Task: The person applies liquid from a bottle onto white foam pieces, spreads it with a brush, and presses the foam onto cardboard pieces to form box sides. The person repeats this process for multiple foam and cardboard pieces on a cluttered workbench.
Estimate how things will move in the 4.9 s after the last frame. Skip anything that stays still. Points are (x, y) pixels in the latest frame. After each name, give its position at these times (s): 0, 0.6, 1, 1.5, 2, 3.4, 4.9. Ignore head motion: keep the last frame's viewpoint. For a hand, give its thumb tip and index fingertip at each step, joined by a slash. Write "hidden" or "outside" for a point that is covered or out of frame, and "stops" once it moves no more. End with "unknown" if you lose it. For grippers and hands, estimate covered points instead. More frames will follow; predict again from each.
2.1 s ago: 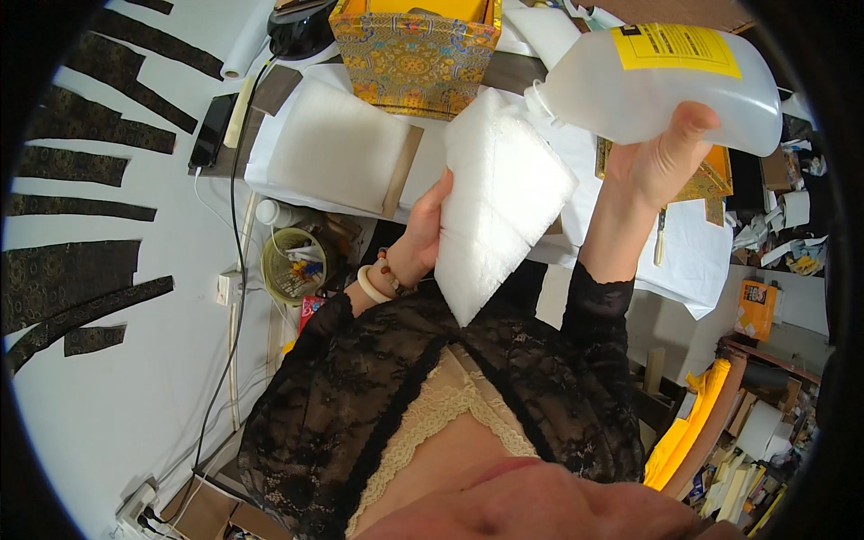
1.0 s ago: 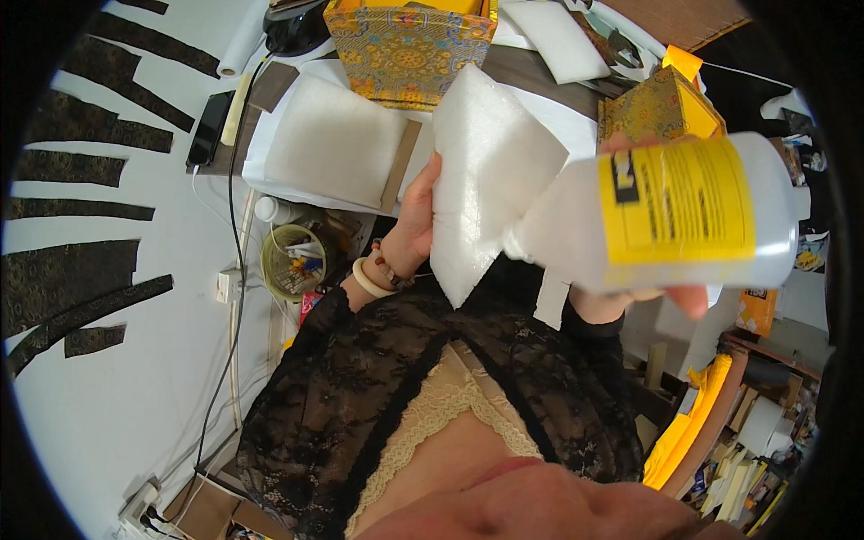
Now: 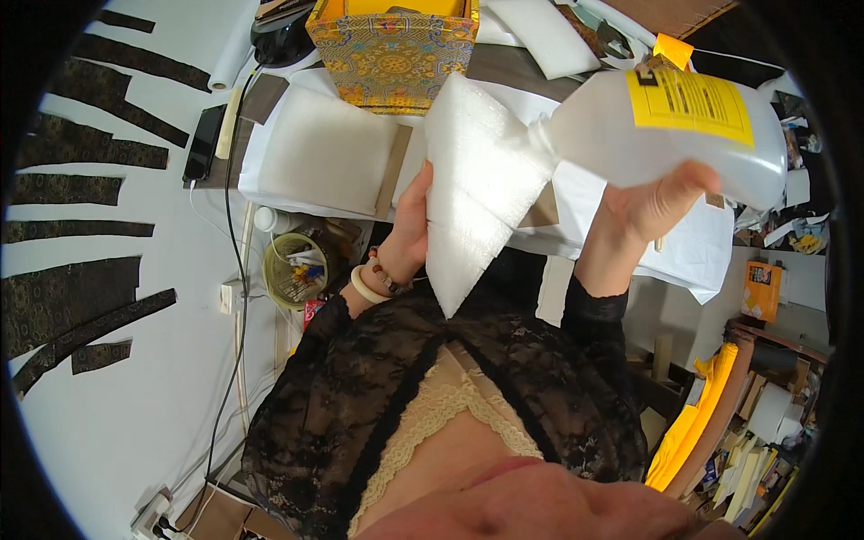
white foam piece with slits: (481, 189) (476, 187) (478, 186) (477, 182) (474, 177) (483, 190) (399, 159)
clear glue bottle with yellow label: (661, 135) (673, 155) (687, 168) (691, 174) (677, 206) (653, 146) (599, 94)
left hand: (420, 157)/(471, 153) (414, 157)/(467, 152) (413, 156)/(468, 152) (416, 153)/(467, 148) (415, 150)/(468, 143) (436, 157)/(480, 159) (368, 161)/(410, 142)
right hand: (710, 190)/(698, 98) (718, 217)/(703, 116) (728, 235)/(717, 135) (726, 226)/(719, 143) (718, 275)/(709, 153) (708, 209)/(690, 93) (624, 87)/(614, 72)

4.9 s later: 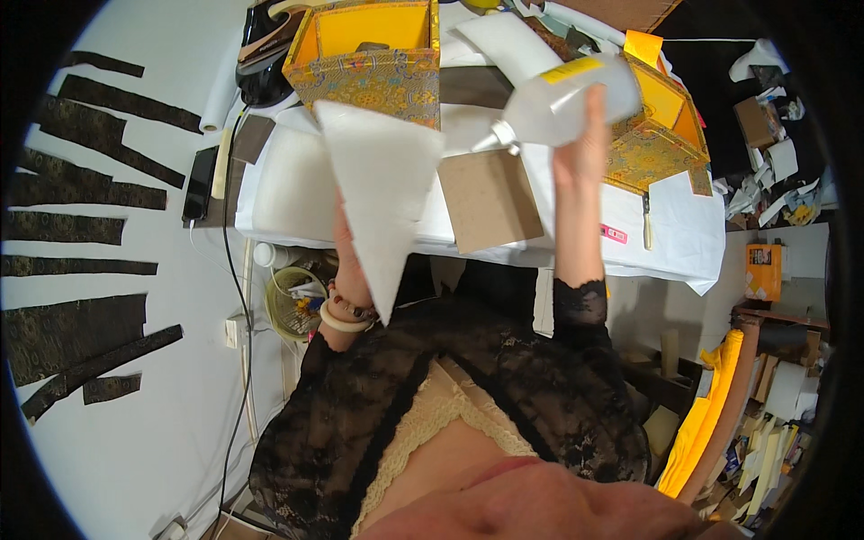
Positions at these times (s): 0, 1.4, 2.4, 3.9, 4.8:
white foam piece with slits: (383, 189) (377, 191) (289, 206) (285, 206) (385, 174)
clear glue bottle with yellow label: (567, 103) (507, 56) stops
left hand: (354, 193)/(393, 172) (359, 192)/(396, 166) (294, 187)/(331, 155) (299, 180)/(336, 148) (349, 178)/(390, 159)
right hand: (589, 92)/(580, 78) (511, 144)/(507, 143) (474, 36)/(498, 16) (431, 37)/(433, 37) (631, 23)/(615, 16)

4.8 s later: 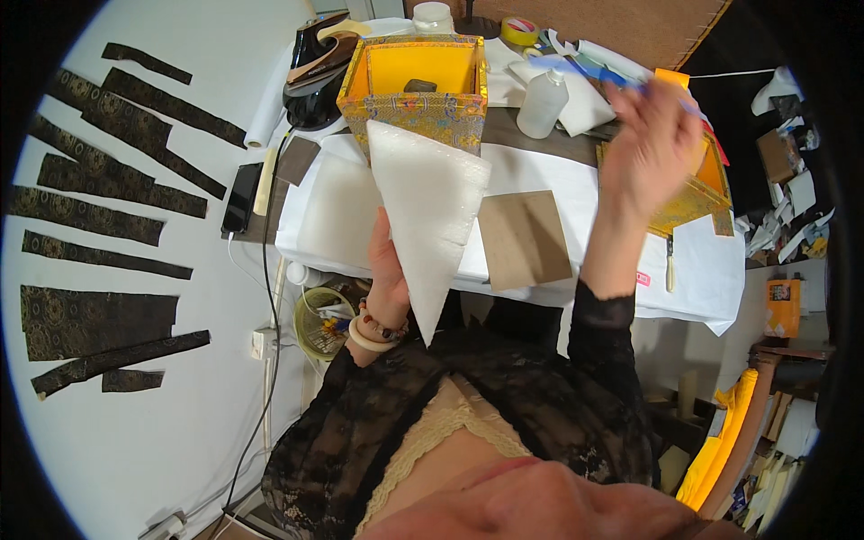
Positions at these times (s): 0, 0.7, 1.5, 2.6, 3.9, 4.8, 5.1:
white foam piece with slits: (427, 211) (469, 231) (476, 232) (502, 250) (499, 239) (481, 221) (477, 212)
blue-handled paintbrush: (607, 76) (600, 233) (604, 217) (591, 214) (574, 201) (570, 265) (570, 263)
left hand: (393, 212)/(431, 196) (417, 215)/(462, 204) (421, 221)/(471, 214) (447, 215)/(493, 210) (445, 214)/(491, 206) (429, 202)/(475, 195) (420, 197)/(470, 188)
right hand: (658, 82)/(645, 74) (629, 229)/(610, 223) (624, 214)/(613, 216) (615, 186)/(609, 186) (598, 207)/(593, 206) (585, 255)/(566, 253) (587, 270)/(569, 267)

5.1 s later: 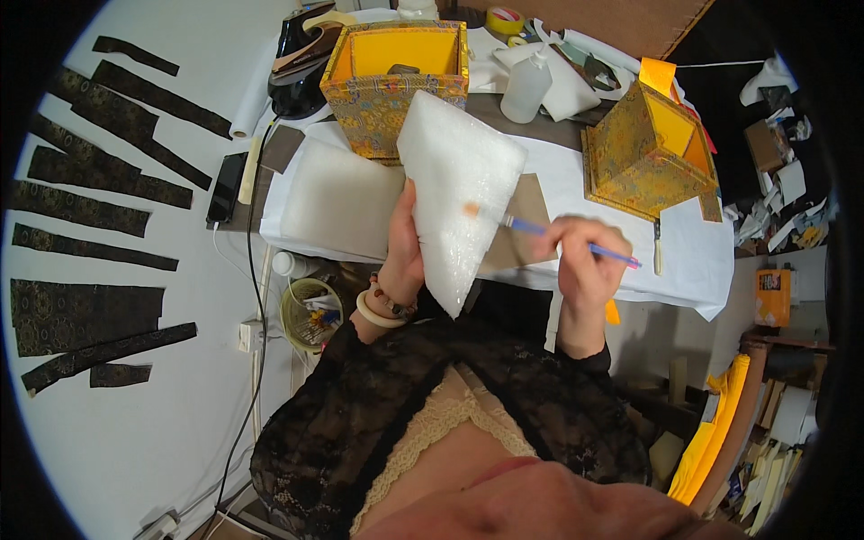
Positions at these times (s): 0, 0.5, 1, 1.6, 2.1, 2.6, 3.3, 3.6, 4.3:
white foam piece with slits: (459, 192) (445, 178) (449, 179) (450, 176) (448, 176) (450, 187) (463, 201) (470, 209) (482, 223)
blue-handled paintbrush: (553, 235) (553, 239) (543, 260) (545, 251) (542, 263) (556, 235) (563, 209) (576, 178) (574, 157)
left hand: (401, 178)/(452, 169) (396, 172)/(447, 165) (397, 176)/(444, 165) (398, 175)/(448, 166) (398, 171)/(448, 165) (400, 179)/(451, 171) (408, 186)/(454, 177) (417, 187)/(461, 180) (430, 194)/(471, 191)
right hand: (572, 240)/(553, 239) (578, 252)/(556, 246) (568, 245)/(545, 244) (570, 252)/(547, 256) (567, 244)/(550, 242) (563, 238)/(555, 236) (586, 193)/(572, 199) (589, 182)/(574, 185) (580, 160)/(566, 164)

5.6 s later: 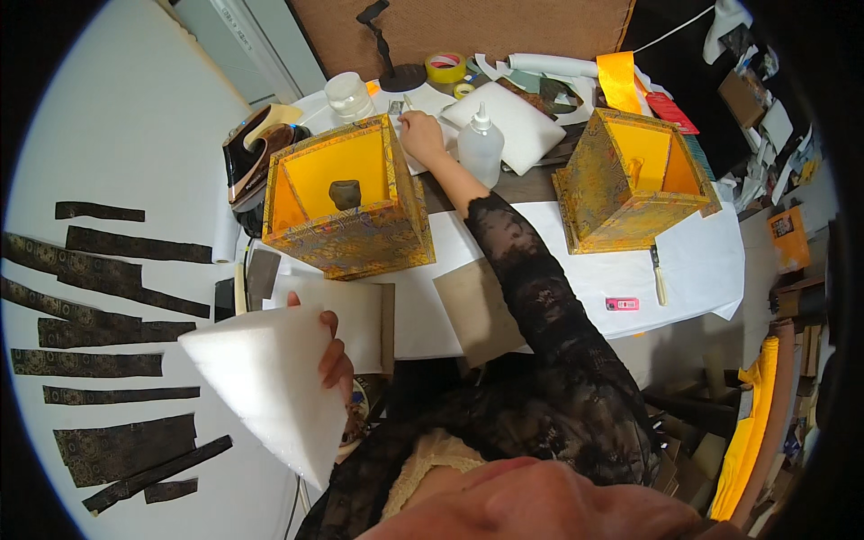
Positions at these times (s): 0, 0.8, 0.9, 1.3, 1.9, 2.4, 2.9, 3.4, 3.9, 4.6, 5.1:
white foam piece with slits: (277, 378) (312, 345) (319, 347) (369, 323) (465, 303) (480, 290) (495, 291) (493, 289) (493, 290) (482, 291) (455, 281)
plain white foam sheet: (510, 124) (505, 114) (510, 110) (536, 87) (594, 227) (578, 227) stops
left hand: (281, 337)/(293, 293) (315, 334)/(335, 293) (320, 335)/(342, 293) (344, 333)/(373, 304) (442, 311)/(424, 280) (464, 301)/(434, 270) (481, 310)/(438, 276) (472, 303)/(434, 272) (472, 304)/(433, 272) (472, 309)/(433, 268) (429, 300)/(403, 265)
right hand: (403, 124)/(397, 119) (512, 167)/(500, 115) (516, 165)/(508, 121) (526, 104)/(558, 76) (628, 307)/(649, 286) (552, 309)/(568, 279) (515, 279)/(527, 242) (508, 278)/(521, 246) (534, 265)/(535, 242) (553, 259)/(540, 245) (568, 258)/(544, 245)

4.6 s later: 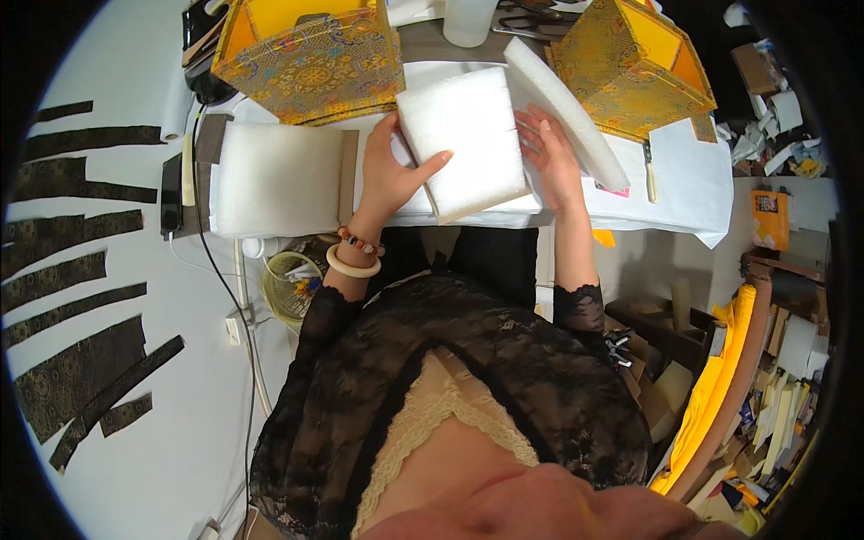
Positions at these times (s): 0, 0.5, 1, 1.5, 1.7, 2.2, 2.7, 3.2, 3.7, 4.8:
white foam piece with slits: (462, 142) (432, 125) (370, 156) (322, 180) (363, 150) (377, 142) (382, 136) (379, 134) (370, 138) (354, 155)
brown cardboard square: (483, 205) (483, 205) (483, 205) (483, 205) (457, 167) (457, 168) (458, 165) (459, 177) stops
left hand: (448, 158)/(405, 115) (399, 142)/(372, 106) (375, 137)/(413, 109) (333, 147)/(373, 114) (349, 148)/(388, 122) (354, 143)/(392, 119) (347, 139)/(392, 114) (345, 141)/(390, 114) (343, 145)/(385, 119) (346, 149)/(386, 127)
right hand: (545, 119)/(528, 108) (564, 116)/(536, 101) (502, 142)/(487, 112) (528, 144)/(512, 115) (451, 212)/(451, 169) (462, 216)/(451, 198) (463, 217)/(462, 192) (515, 192)/(513, 159) (582, 191)/(582, 175) (567, 132)/(574, 126)

